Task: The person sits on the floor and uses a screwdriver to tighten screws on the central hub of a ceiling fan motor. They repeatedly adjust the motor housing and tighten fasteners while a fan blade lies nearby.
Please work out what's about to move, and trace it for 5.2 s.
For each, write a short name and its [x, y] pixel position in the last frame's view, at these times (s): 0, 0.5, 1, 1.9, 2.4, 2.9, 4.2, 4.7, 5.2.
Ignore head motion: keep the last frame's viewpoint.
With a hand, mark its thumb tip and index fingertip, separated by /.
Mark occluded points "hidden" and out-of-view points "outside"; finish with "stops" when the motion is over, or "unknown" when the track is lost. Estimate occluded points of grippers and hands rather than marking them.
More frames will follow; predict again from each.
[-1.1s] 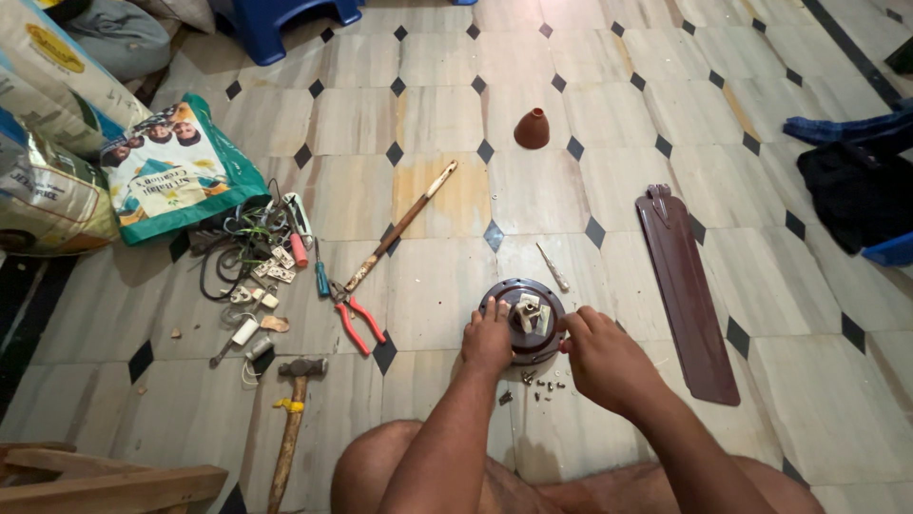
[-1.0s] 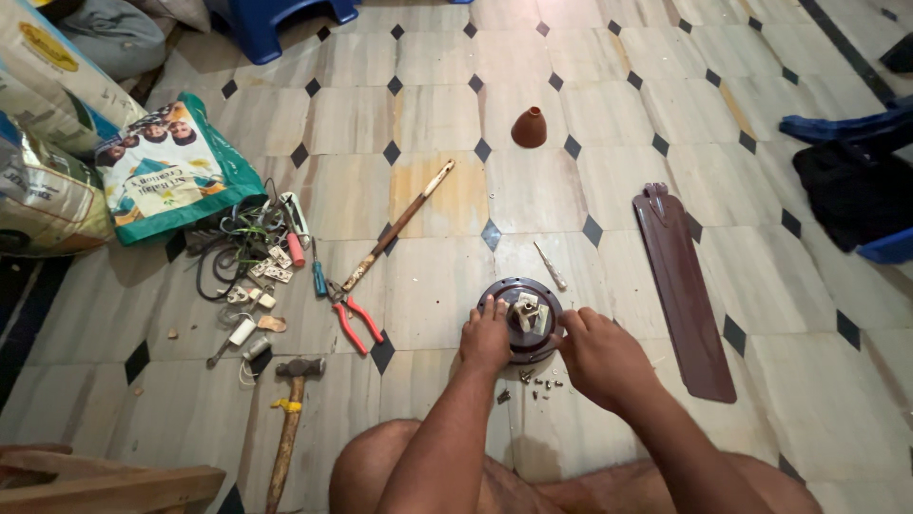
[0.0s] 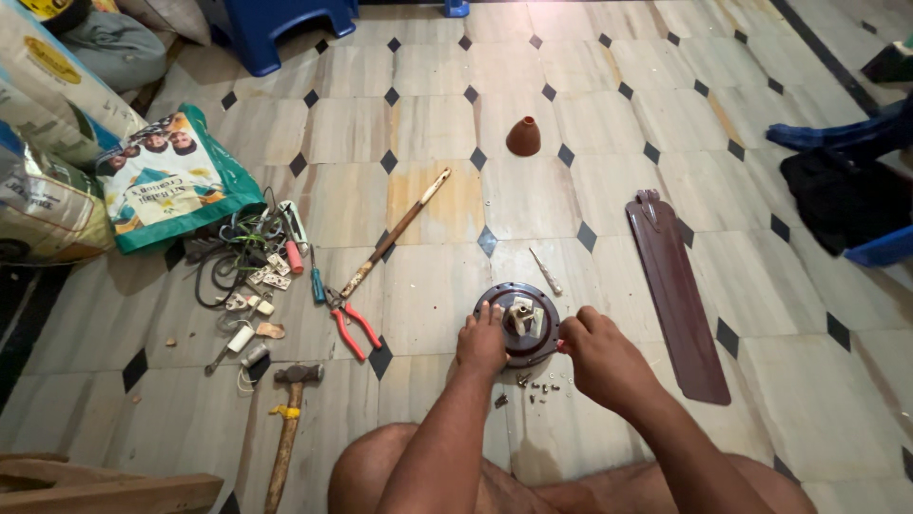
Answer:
red-handled screwdriver: [559, 346] [571, 355] [617, 356] [608, 367] [595, 362] [591, 355] [595, 341] [598, 339] [629, 357]
left hand: [506, 357]/[494, 305] [507, 360]/[492, 307] [515, 365]/[501, 353] [522, 366]/[499, 333] [523, 371]/[492, 316] [520, 371]/[494, 314] [521, 367]/[495, 317] [517, 355]/[497, 327] [517, 365]/[497, 322]
right hand: [562, 346]/[566, 338] [579, 349]/[579, 345] [643, 352]/[649, 346] [618, 359]/[634, 341] [605, 357]/[615, 340] [594, 349]/[588, 322] [587, 345]/[592, 330] [607, 326]/[603, 310] [657, 347]/[657, 332]

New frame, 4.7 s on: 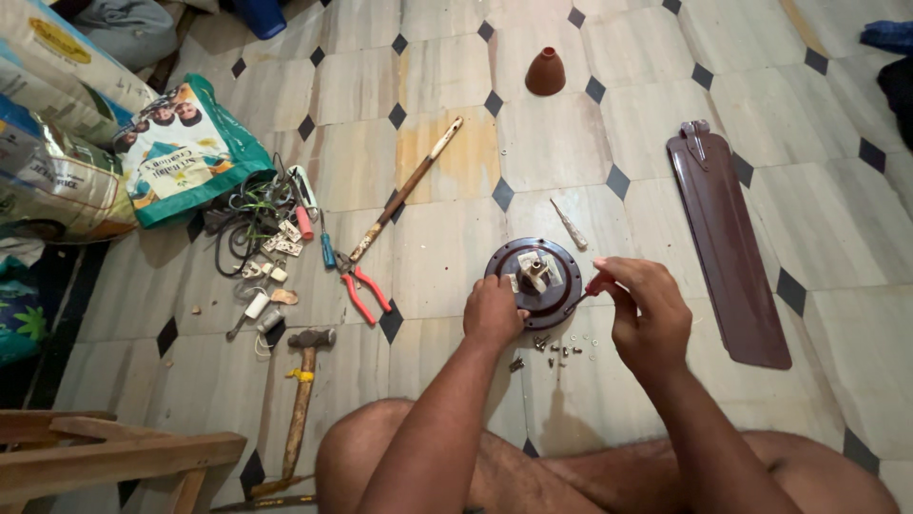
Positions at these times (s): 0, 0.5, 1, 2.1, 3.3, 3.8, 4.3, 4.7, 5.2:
red-handled screwdriver: [582, 296] [626, 313] [598, 349] [571, 373] stops
left hand: [528, 315]/[506, 286] [527, 325]/[505, 281] [522, 362]/[534, 346] [523, 339]/[509, 331] [530, 329]/[509, 325] [527, 335]/[507, 328] [524, 357]/[515, 350] [521, 345]/[511, 338] [530, 297]/[519, 256]
right hand: [608, 280]/[600, 262] [672, 302]/[670, 285] [652, 330]/[649, 321] [567, 326]/[579, 325] [563, 326]/[559, 320] [574, 322]/[575, 314] [585, 341]/[583, 338] [593, 344]/[595, 336] [560, 310]/[569, 297]

